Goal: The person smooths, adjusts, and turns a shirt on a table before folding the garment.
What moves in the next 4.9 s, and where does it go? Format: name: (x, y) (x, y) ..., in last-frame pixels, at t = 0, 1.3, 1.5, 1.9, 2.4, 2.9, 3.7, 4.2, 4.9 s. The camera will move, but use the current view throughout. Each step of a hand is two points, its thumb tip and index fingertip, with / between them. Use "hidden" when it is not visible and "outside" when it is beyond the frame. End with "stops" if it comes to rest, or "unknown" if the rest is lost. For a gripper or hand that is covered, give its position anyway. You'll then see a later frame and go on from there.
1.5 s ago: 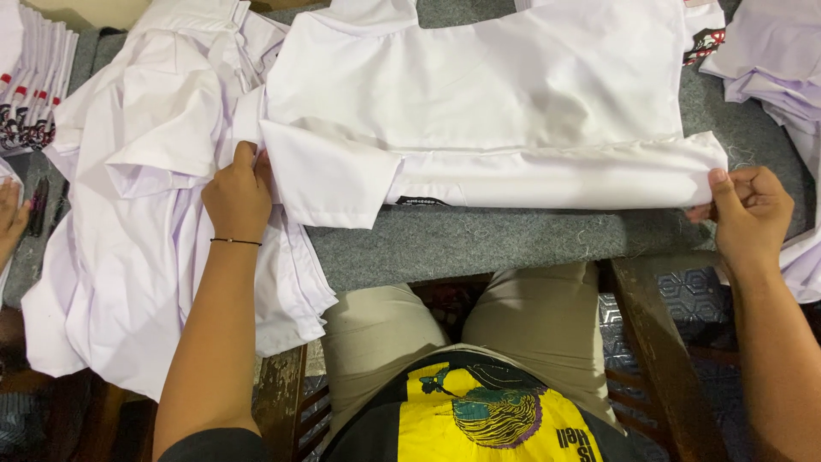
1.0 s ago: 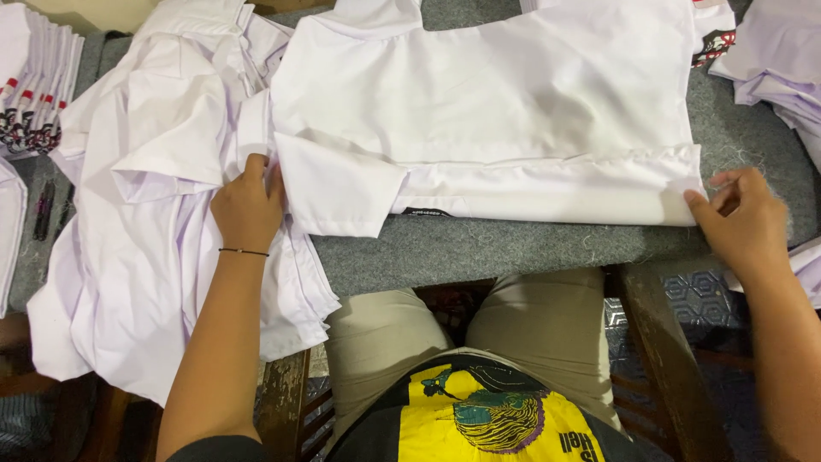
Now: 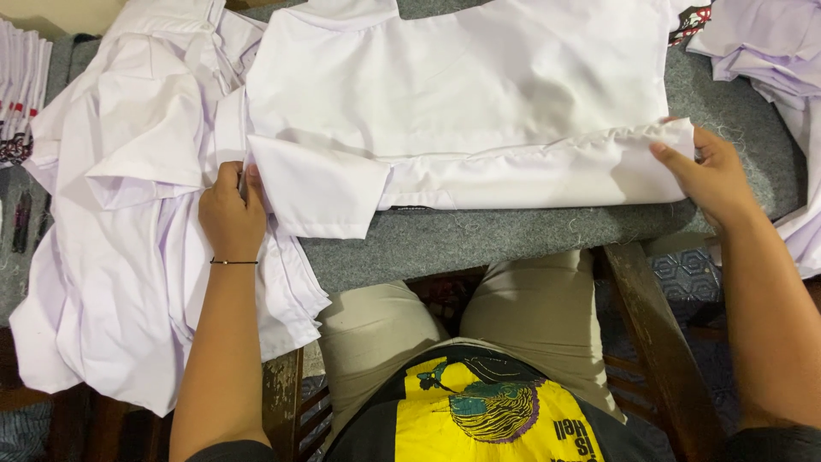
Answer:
white short-sleeved shirt: (462, 113) (463, 118) (463, 120) (463, 121) (471, 143) (470, 142) (470, 141) (466, 144) (451, 148)
left hand: (248, 170)/(243, 176) (252, 172)/(244, 184) (253, 173)/(247, 182) (256, 179)/(249, 182) (269, 228)/(259, 230) (256, 219)/(254, 227) (263, 223)/(259, 233) (267, 232)/(243, 231) (261, 263)/(266, 248)
right hand: (657, 145)/(657, 139) (684, 156)/(699, 158) (682, 160)/(697, 163) (681, 163)/(694, 164) (692, 162)/(707, 161) (694, 163)/(708, 161) (691, 156)/(703, 156) (682, 155)/(699, 158) (569, 191)/(568, 171)

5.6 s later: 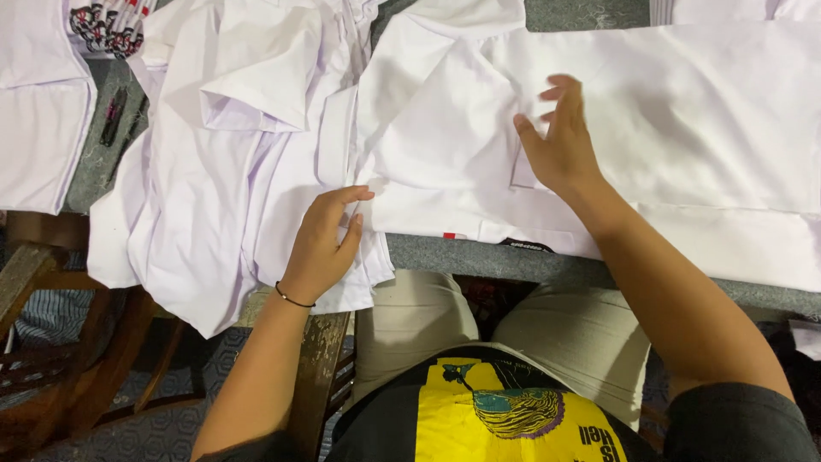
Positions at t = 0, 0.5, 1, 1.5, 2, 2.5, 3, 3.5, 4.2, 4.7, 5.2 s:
white short-sleeved shirt: (590, 148) (577, 152) (572, 151) (585, 150) (581, 145) (575, 139) (568, 139) (582, 139) (585, 145) (584, 143) (582, 132)
left hand: (356, 218)/(367, 194) (336, 215)/(356, 191) (337, 212)/(356, 194) (451, 201)/(453, 178) (462, 206)/(466, 163) (462, 215)/(470, 178) (458, 215)/(468, 179) (432, 190)/(407, 142) (426, 194)/(390, 143) (451, 208)/(462, 172) (388, 148)/(421, 142)
right hand: (519, 122)/(545, 90) (397, 238)/(373, 228) (400, 298)/(409, 283) (472, 99)/(490, 85) (473, 96)/(493, 97) (434, 126)/(420, 118) (442, 121)/(427, 94) (436, 151)/(422, 113) (486, 100)/(487, 71) (481, 114)/(492, 93) (467, 159)/(456, 138)

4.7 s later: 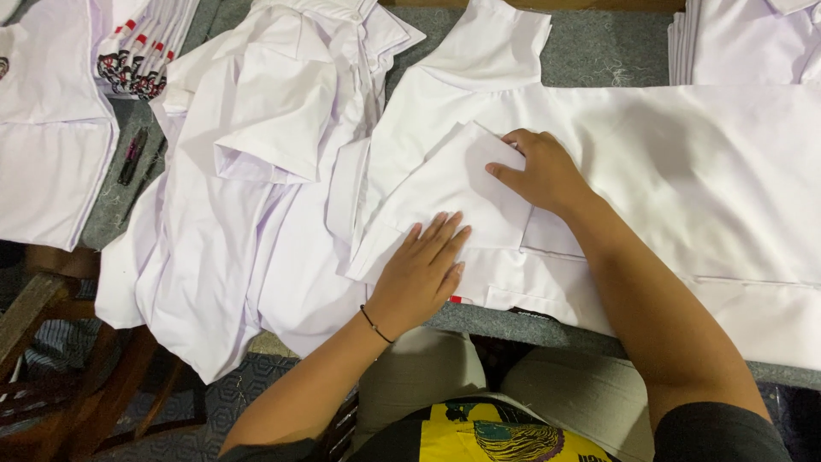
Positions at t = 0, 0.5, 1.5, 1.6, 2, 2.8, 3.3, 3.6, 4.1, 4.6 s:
white short-sleeved shirt: (600, 205) (599, 203) (597, 201) (597, 201) (594, 202) (605, 214) (609, 218) (600, 232) (577, 250) (570, 248)
left hand: (459, 266)/(471, 228) (395, 209)/(430, 199) (411, 231)/(418, 202) (415, 231)/(425, 199) (445, 234)/(434, 187) (406, 280)/(402, 233) (362, 277)/(334, 240) (340, 292)/(320, 247) (330, 306)/(295, 270) (341, 290)/(317, 262)
right hand: (492, 168)/(504, 145) (477, 223)/(465, 201) (502, 254)/(466, 212) (480, 233)/(452, 204) (459, 246)/(441, 208) (686, 305)/(681, 250) outside outside outside (816, 308)/outside

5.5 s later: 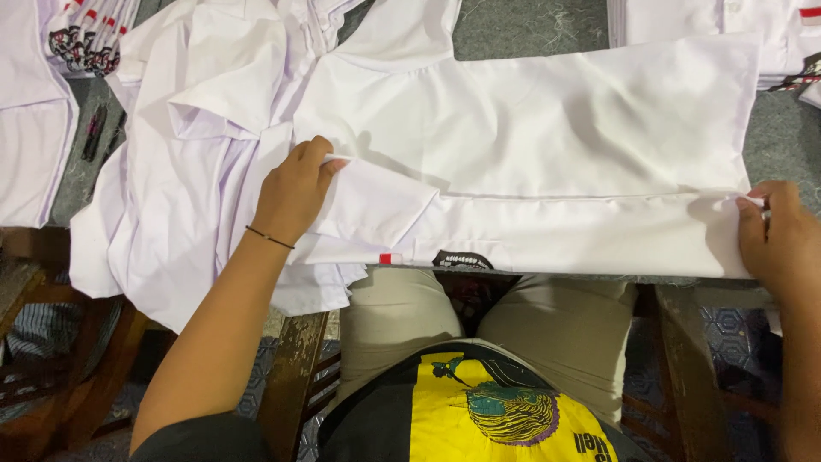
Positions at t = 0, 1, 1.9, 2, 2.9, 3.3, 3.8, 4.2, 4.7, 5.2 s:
left hand: (340, 163)/(323, 162) (336, 160)/(326, 131) (472, 226)/(468, 181) (473, 227)/(469, 182) (399, 233)/(381, 185) (375, 228)/(348, 183) (345, 52)/(322, 45) (352, 40)/(330, 60) (331, 42)/(333, 47) (314, 87)/(292, 104)
right hand: (747, 202)/(759, 194) (721, 191)/(745, 174) (641, 241)/(663, 190) (678, 234)/(701, 187) (692, 240)/(705, 199) (702, 224)/(719, 188) (741, 50)/(784, 27) (745, 34)/(754, 43) (766, 37)/(773, 38) (809, 81)/(792, 99)

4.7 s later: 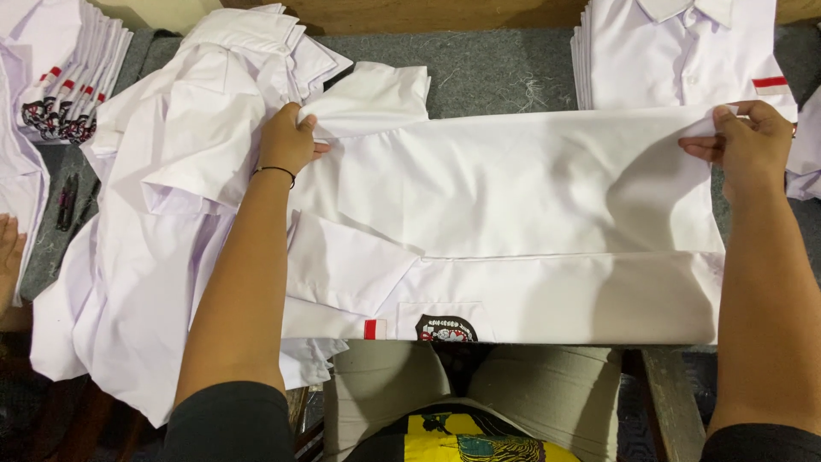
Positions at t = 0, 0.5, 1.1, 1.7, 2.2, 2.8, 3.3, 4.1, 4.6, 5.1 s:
white short-sleeved shirt: (498, 231) (501, 252) (501, 262) (498, 261) (494, 262) (485, 261) (487, 261) (478, 270) (470, 270) (478, 265)
left hand: (309, 118)/(311, 122) (291, 167)/(268, 184) (298, 229)/(282, 240) (310, 220)/(284, 233) (305, 239)/(286, 262) (261, 174)/(258, 182) (281, 198)/(293, 181) (267, 200)/(291, 187) (269, 189)/(292, 179) (266, 193)/(287, 185)
right hand: (719, 112)/(726, 114) (762, 157)/(749, 172) (698, 226)/(702, 219) (707, 178)/(724, 182) (707, 193)/(706, 178) (682, 162)/(695, 170) (679, 162)/(697, 185) (402, 200)/(417, 176) (414, 272)/(388, 255) (454, 219)/(439, 201)

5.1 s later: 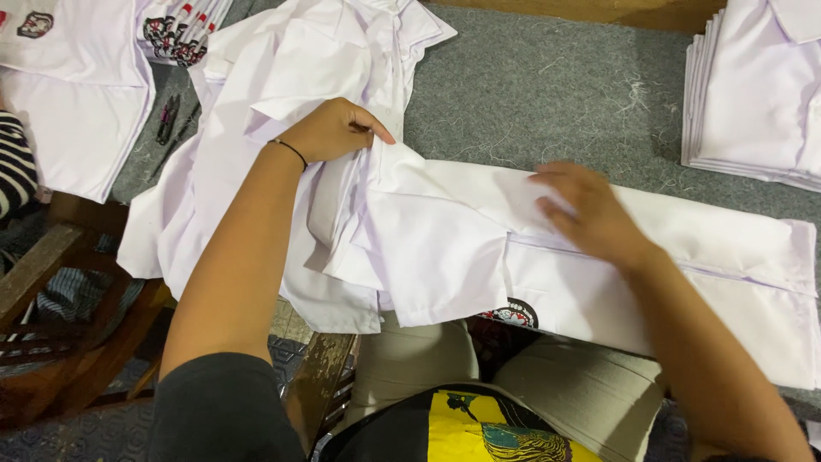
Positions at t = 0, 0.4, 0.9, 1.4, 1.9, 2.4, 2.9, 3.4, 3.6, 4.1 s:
white short-sleeved shirt: (562, 252) (561, 253) (564, 250) (566, 252) (548, 241) (525, 228) (524, 229) (523, 227) (528, 230) (540, 233)
left hand: (365, 141)/(386, 138) (381, 135)/(379, 138) (385, 136)/(382, 134) (392, 181)/(408, 169) (469, 255)/(462, 211) (461, 248)/(459, 208) (460, 247)/(458, 209) (467, 244)/(462, 199) (467, 244)/(465, 198) (471, 247)/(469, 198)
right hand: (547, 202)/(534, 181) (704, 198)/(722, 208) (771, 192)/(788, 234) (749, 191)/(758, 197) (415, 186)/(412, 175) (381, 173)/(380, 165) (390, 169)/(391, 165) (507, 89)/(510, 85) (501, 96)/(499, 132) (564, 109)/(552, 112)

